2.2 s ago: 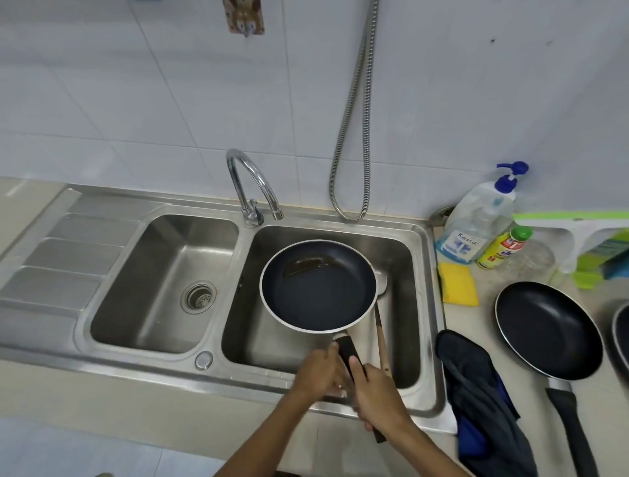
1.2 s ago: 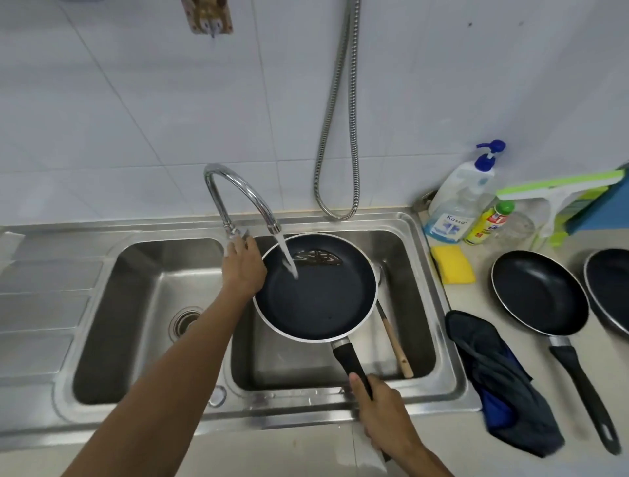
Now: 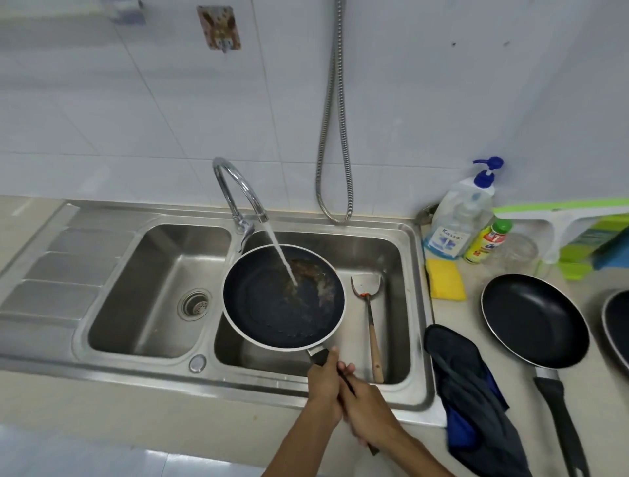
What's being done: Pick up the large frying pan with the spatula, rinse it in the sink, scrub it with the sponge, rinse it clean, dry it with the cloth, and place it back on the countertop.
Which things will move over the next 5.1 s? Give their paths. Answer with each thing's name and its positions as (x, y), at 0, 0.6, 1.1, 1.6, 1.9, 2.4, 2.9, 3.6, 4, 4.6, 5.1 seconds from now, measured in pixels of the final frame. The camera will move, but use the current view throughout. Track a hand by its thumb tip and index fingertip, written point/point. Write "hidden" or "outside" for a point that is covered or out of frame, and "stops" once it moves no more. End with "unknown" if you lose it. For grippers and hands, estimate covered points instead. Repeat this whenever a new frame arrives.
large black frying pan with purple outside: (284, 299) (271, 318) (280, 316) (311, 290) (301, 280) (287, 288) (307, 291) (323, 263) (310, 260) stops
left hand: (340, 352)/(343, 366) (325, 371)/(334, 377) (334, 369)/(340, 373) (358, 342)/(349, 373) (346, 334)/(334, 365) (331, 342)/(327, 370) (352, 349)/(346, 375) (368, 336)/(349, 349) (363, 336)/(346, 341) (376, 337)/(377, 344) (239, 251)/(240, 258)
right hand: (338, 371)/(328, 371) (334, 379)/(335, 413) (336, 371)/(334, 404) (342, 382)/(342, 370) (330, 374)/(331, 365) (318, 380)/(313, 381) (341, 382)/(335, 382) (344, 357)/(352, 345) (337, 372)/(350, 361) (357, 359)/(368, 339) (351, 356)/(359, 341)

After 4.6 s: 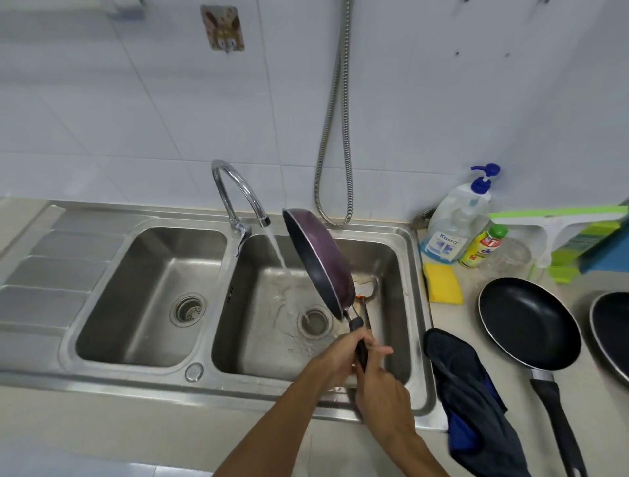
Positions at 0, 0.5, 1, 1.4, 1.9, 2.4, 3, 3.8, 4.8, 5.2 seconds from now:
large black frying pan with purple outside: (320, 265) (316, 264) (316, 253) (308, 255) (303, 254) (325, 285) (319, 293) (322, 292) (338, 296) (328, 303)
dark grey and blue cloth: (472, 405) (472, 405) (472, 405) (472, 405) (472, 405) (472, 405) (457, 387) (328, 320) (271, 301) (328, 238)
chrome faucet lever: (243, 239) (239, 237) (238, 224) (239, 217) stops
left hand: (379, 342)/(380, 349) (237, 255)/(239, 262) (239, 227)/(236, 224) (245, 239)/(243, 226) (313, 324)/(316, 332) (366, 361)/(357, 383) (349, 378)/(343, 396) (311, 396)/(303, 403) (301, 386)/(299, 391) (298, 390)/(288, 399)
right hand: (361, 364)/(370, 343) (355, 361)/(362, 346) (339, 349)/(346, 347) (329, 353)/(338, 354) (318, 358)/(327, 359) (354, 398)/(339, 383) (450, 405)/(467, 372) (322, 326)/(316, 312) (263, 322)/(257, 296) (341, 255)/(331, 237)

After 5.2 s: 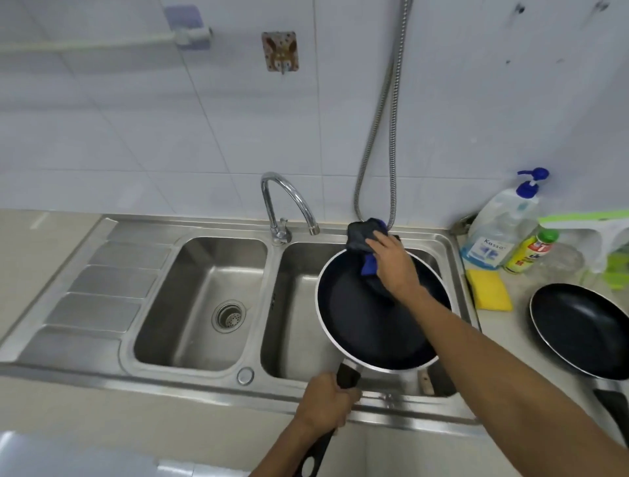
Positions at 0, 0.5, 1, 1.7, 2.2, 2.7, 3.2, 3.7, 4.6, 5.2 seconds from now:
large black frying pan with purple outside: (381, 309) (375, 293) (363, 292) (343, 286) (349, 275) (362, 272) (476, 313) outside outside outside
dark grey and blue cloth: (370, 246) (336, 318) (378, 250) (451, 316) (500, 370) (511, 389) stops
left hand: (356, 396)/(348, 404) (341, 383)/(333, 387) (333, 378)/(326, 385) (323, 366)/(317, 367) (347, 350)/(341, 365) (384, 337)/(378, 376) (549, 426)/outside outside outside outside
right hand: (385, 262)/(374, 244) (326, 307)/(321, 292) (386, 263)/(372, 253) (458, 301)/(447, 294) (509, 413)/(511, 378) (374, 382)/(386, 349) outside/(553, 457) outside outside outside

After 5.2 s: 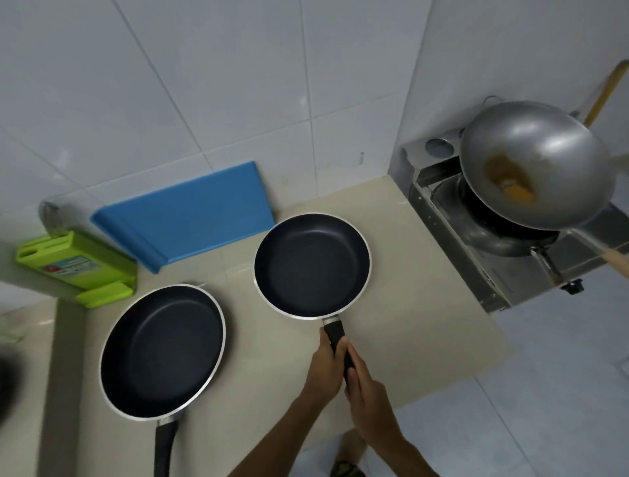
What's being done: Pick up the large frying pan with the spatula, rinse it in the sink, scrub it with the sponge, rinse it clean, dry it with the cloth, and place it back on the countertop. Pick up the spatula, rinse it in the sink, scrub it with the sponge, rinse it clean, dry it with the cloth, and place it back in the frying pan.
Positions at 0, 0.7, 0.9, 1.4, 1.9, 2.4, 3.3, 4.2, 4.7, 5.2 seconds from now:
large black frying pan with purple outside: (313, 268) (324, 267) (325, 268) (325, 269) (326, 274) (326, 274) hidden hidden hidden hidden
left hand: (344, 336)/(341, 334) (353, 332)/(349, 326) (356, 335)/(350, 327) (357, 337)/(348, 327) (320, 364)/(302, 347) outside outside outside outside outside
right hand: (347, 370)/(348, 344) (362, 366)/(361, 342) (362, 368)/(362, 343) (362, 368)/(362, 344) (344, 368)/(358, 353) outside/(70, 474) outside outside outside outside

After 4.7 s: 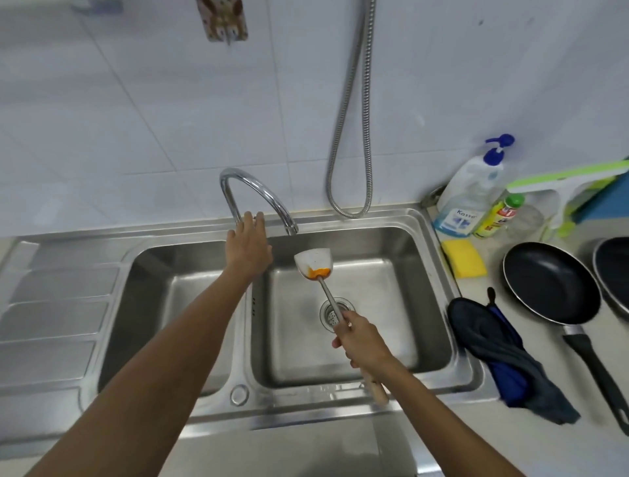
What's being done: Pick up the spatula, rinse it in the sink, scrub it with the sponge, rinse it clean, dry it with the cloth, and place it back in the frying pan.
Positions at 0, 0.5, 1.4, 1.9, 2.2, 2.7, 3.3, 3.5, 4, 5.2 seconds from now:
metal spatula with wooden handle: (338, 317) (330, 312) (327, 313) (333, 306) (339, 306) (356, 318) (352, 319) (353, 309) (357, 312) (371, 311)
yellow sponge: (464, 258) (464, 258) (464, 258) (464, 258) (464, 258) (350, 263) (344, 258) (340, 244) (349, 227) (418, 252)
left hand: (270, 247)/(255, 214) (266, 263)/(247, 229) (278, 250)/(253, 215) (330, 295)/(344, 314) (334, 296)/(347, 308) (355, 297)/(364, 311) (356, 291)/(362, 309) (355, 281)/(359, 304) (356, 289)/(366, 307) (369, 283)/(383, 304)
right hand: (340, 322)/(334, 318) (332, 319)/(327, 318) (324, 317)/(321, 320) (337, 309)/(326, 314) (432, 268)/(444, 260) (364, 280)/(362, 265) (351, 256)/(356, 256) (351, 247)/(352, 244) (369, 243)/(355, 226) (426, 261)/(424, 261)

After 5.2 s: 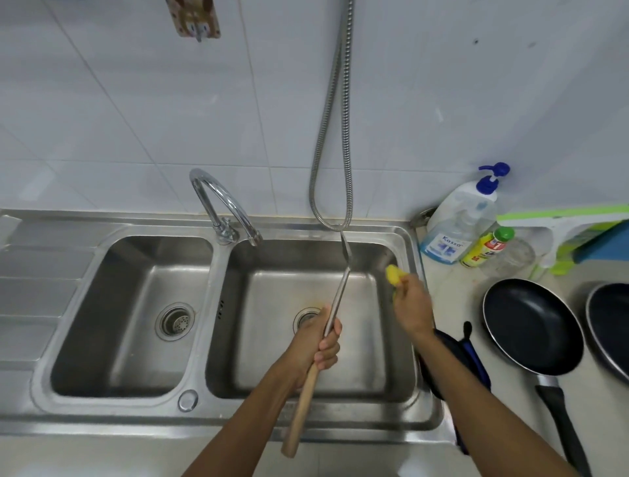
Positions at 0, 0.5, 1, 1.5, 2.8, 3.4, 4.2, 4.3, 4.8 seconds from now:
metal spatula with wooden handle: (324, 337) (318, 340) (295, 323) (301, 330) (286, 338) (296, 359) (302, 361) (300, 360) (302, 356)
yellow sponge: (394, 276) (450, 292) stops
left hand: (330, 306)/(339, 331) (318, 312)/(331, 336) (292, 303)/(307, 313) (231, 235)/(219, 212) (245, 301)/(226, 278) (298, 342)/(299, 356) (305, 359)/(307, 366) (303, 358)/(306, 364) (301, 350)/(304, 357)
right hand: (402, 287)/(400, 287) (380, 296)/(381, 289) (295, 315)/(284, 322) (304, 324)/(291, 327) (286, 334)/(278, 331) (297, 353)/(283, 358) (302, 364)/(303, 352) (301, 362)/(300, 350) (300, 355)/(289, 359)

